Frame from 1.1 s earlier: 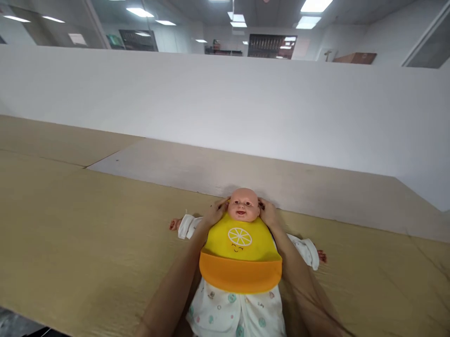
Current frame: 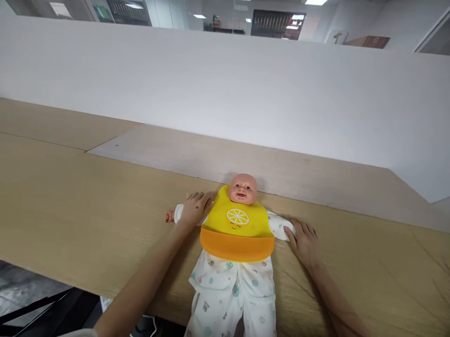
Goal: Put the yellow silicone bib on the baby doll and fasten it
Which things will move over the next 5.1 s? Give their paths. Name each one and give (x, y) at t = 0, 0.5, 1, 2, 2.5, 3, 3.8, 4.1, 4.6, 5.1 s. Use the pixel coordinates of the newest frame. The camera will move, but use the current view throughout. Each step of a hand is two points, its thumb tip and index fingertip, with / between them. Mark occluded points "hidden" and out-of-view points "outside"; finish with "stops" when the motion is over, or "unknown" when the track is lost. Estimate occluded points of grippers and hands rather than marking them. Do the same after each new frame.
left hand: (211, 200)/(211, 198) (201, 201)/(199, 203) (198, 201)/(200, 200) (211, 287)/(205, 305) unknown
right hand: (287, 230)/(291, 223) (286, 220)/(291, 215) (292, 220)/(295, 215) (274, 293)/(265, 285) (283, 293)/(273, 293) (300, 252)/(293, 244) (299, 220)/(298, 222) (316, 222)/(313, 219) stops

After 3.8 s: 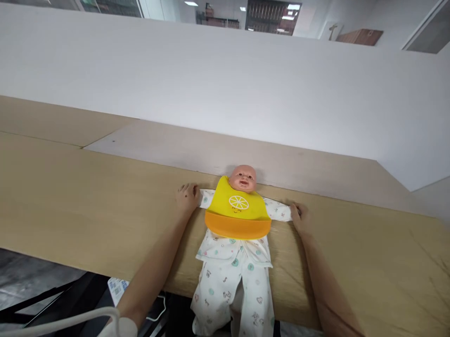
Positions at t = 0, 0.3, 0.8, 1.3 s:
left hand: (196, 189)/(198, 188) (189, 189)/(192, 186) (170, 189)/(172, 184) (174, 188)/(174, 186)
right hand: (292, 206)/(291, 209) (306, 208)/(304, 206) stops

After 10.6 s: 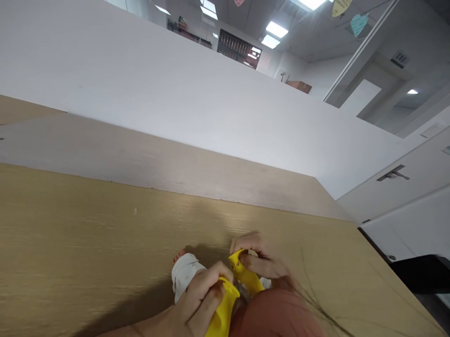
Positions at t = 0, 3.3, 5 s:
baby doll in white pajamas: (257, 316) (202, 275) (198, 281)
yellow silicone bib: (231, 290) (200, 278) (197, 274)
right hand: (241, 262)/(238, 268) (233, 211)/(231, 216) (233, 228)/(235, 213)

